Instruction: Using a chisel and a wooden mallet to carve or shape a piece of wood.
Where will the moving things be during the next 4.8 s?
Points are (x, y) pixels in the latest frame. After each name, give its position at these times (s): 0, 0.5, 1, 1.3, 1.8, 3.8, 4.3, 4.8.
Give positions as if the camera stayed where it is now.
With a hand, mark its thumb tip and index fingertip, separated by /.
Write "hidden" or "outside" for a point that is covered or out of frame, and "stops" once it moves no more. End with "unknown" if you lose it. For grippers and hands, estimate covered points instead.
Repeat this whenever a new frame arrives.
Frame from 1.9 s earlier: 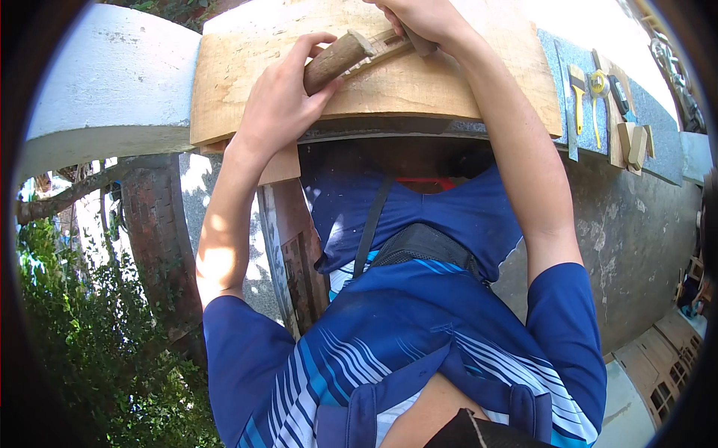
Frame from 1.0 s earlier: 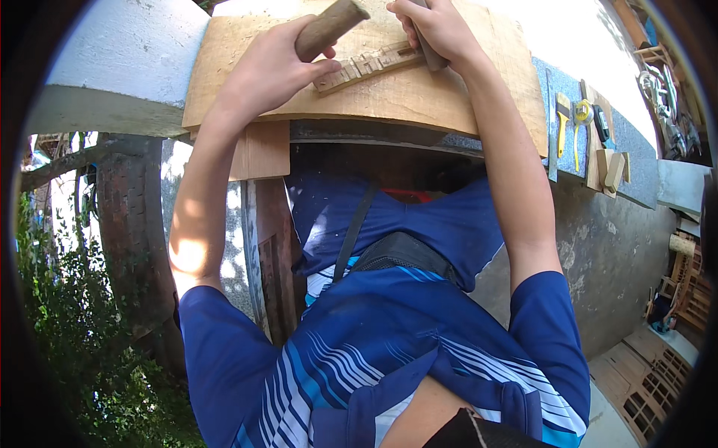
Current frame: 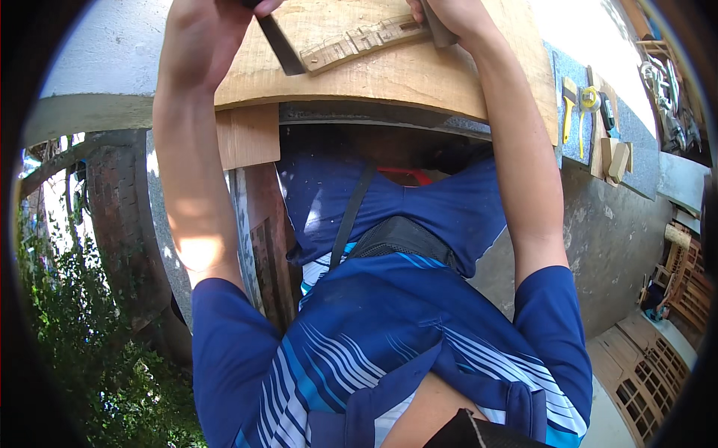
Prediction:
wood-handled chisel: (265, 20) (227, 7) (227, 21) (232, 18) (244, 3) (284, 2) outside outside
long wooden stick mallet: (438, 22) (431, 21) (467, 36) (459, 36) (453, 45) hidden hidden hidden
small notched wood strip: (379, 37) (391, 35) (409, 75) (407, 76) (405, 76) (415, 88) stops
left hand: outside outside outside outside outside outside outside outside/(282, 1)
right hand: outside outside outside/(456, 13) outside/(445, 14) outside/(438, 18) unknown

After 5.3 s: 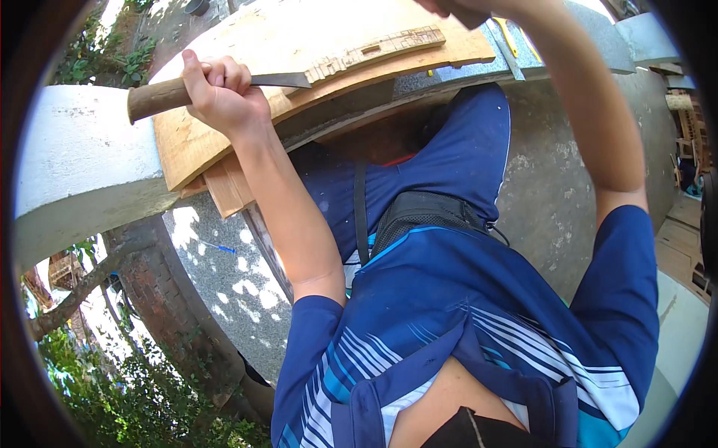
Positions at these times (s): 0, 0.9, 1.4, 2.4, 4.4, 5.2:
wood-handled chisel: (213, 86) (222, 73) (236, 33) (251, 22) (261, 10) outside
long wooden stick mallet: (466, 11) outside outside outside outside outside
small notched wood strip: (365, 54) (381, 49) (380, 49) stops
left hand: (183, 54)/(206, 77) (196, 42)/(215, 61) outside/(234, 16) outside outside outside
right hand: outside (372, 0)/(400, 23) (372, 3)/(395, 24) (368, 6)/(393, 25) (364, 9)/(389, 28) (366, 8)/(387, 27)

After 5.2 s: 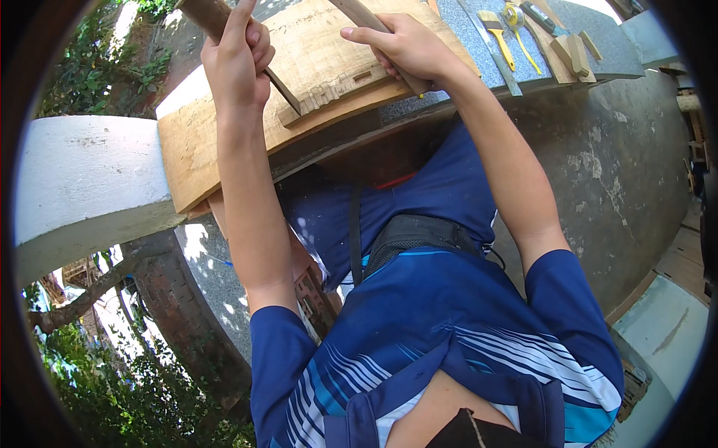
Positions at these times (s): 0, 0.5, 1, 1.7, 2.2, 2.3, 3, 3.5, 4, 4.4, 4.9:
wood-handled chisel: (238, 40) (240, 40) (257, 38) (277, 30) (240, 57) (237, 58) (223, 74) (240, 82) (246, 99) (254, 83) (248, 96)
long wooden stick mallet: (361, 16) (361, 15) (360, 16) outside outside outside (291, 29) outside outside outside outside
small notched wood strip: (355, 83) (356, 81) (356, 81) (356, 81) (356, 81) (356, 81) (356, 81) (387, 69) (378, 79) (389, 80) (380, 83)
left hand: outside/(247, 25) (255, 1)/(250, 34) (287, 5)/(278, 21) (315, 2)/(304, 20) (263, 14)/(260, 38) (258, 17)/(257, 37) (230, 36)/(233, 56) (220, 51)/(234, 75) (212, 76)/(231, 92) (243, 67)/(233, 49) (247, 77)/(240, 69)

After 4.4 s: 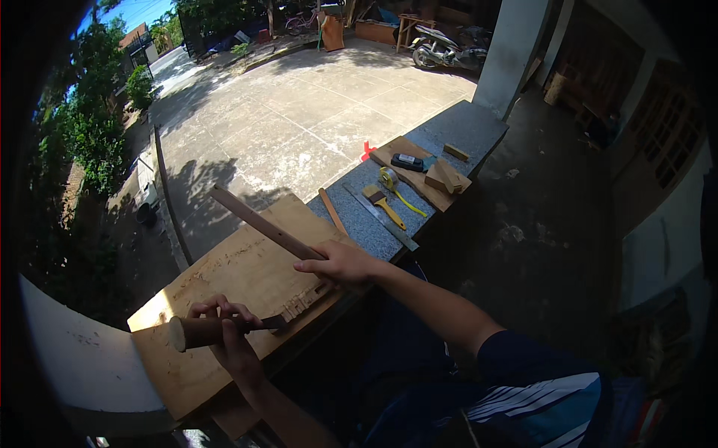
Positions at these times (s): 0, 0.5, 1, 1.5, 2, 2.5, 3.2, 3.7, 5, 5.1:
wood-handled chisel: (228, 329) (226, 338) (224, 341) (281, 340) (320, 351) (321, 342) (195, 337) (196, 315) (213, 366) (213, 367)
long wooden stick mallet: (273, 233) (266, 235) (264, 236) (262, 245) (269, 238) (271, 242) (242, 250) (240, 253) (266, 263) (266, 262)
small notched wood strip: (314, 295) (309, 297) (308, 296) (309, 297) (310, 290) (309, 292) (291, 291) stops
left hand: (217, 319)/(202, 301) (222, 325)/(212, 316) (221, 328)/(215, 320) (291, 341)/(271, 314) (328, 359)/(309, 321) (329, 354)/(306, 322) (166, 319)/(176, 307) (180, 291)/(166, 269) (171, 364)/(195, 364) (172, 366)/(195, 365)
right hand: (293, 269)/(311, 276) (290, 272)/(305, 274) (287, 274)/(302, 275) (282, 280)/(301, 281) (289, 268)/(314, 273) (288, 272)/(312, 277) (259, 278)/(287, 277) (261, 281)/(288, 279) (264, 290)/(288, 283) (263, 286)/(286, 282)

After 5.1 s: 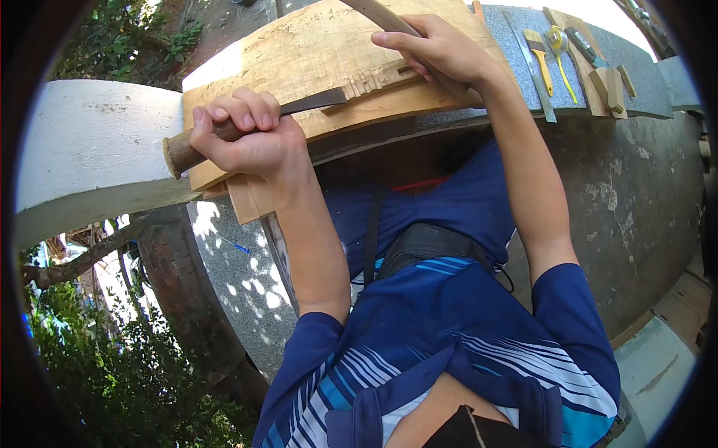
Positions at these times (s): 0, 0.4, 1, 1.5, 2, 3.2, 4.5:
wood-handled chisel: (247, 123) (251, 125) (243, 112) (252, 87) (333, 29) (415, 27) (401, 29)
long wooden stick mallet: (387, 20) (387, 21) (385, 21) (386, 23) (540, 18) (631, 44) (613, 46)
left hand: (187, 115)/(222, 118) (191, 123)/(225, 124) (194, 92)/(224, 103) (229, 37)/(259, 65) outside/(363, 1) outside/(429, 1) outside/(419, 4)
right hand: (370, 44)/(400, 57) (368, 46)/(396, 58) (369, 47)/(399, 59) (372, 34)/(399, 63) (562, 74)/(544, 94) (632, 199)/(608, 195) (613, 208)/(598, 199)

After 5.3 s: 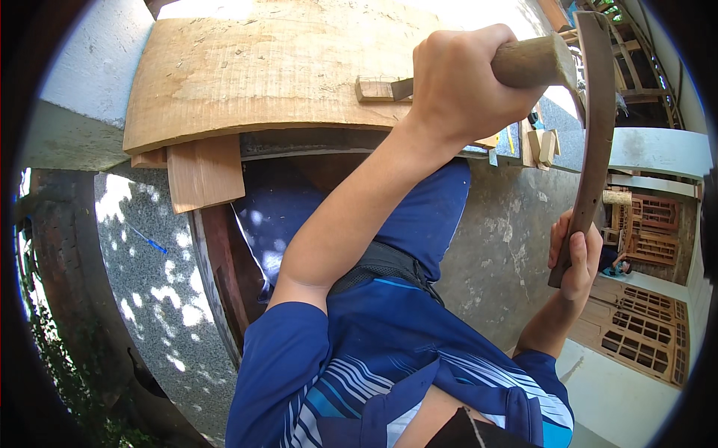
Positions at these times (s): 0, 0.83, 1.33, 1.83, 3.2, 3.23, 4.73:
wood-handled chisel: (488, 69) (488, 77) (493, 77) (483, 72) (465, 80) (463, 80) (437, 76)
long wooden stick mallet: (598, 143) (606, 137) (594, 138) (602, 141) (593, 139) (560, 134) (567, 133)
left hand: (547, 78)/(513, 62) (542, 89)/(514, 68) (542, 83)/(517, 71) (537, 69)/(515, 69) (511, 80)/(494, 69) (513, 82)/(496, 72) (474, 76)/(456, 73)
right hand: (579, 236)/(557, 230) (582, 245)/(562, 237) (598, 219)/(579, 225) (596, 191)/(573, 203) (575, 165)/(552, 183) (562, 164)/(541, 184) (569, 161)/(546, 177)

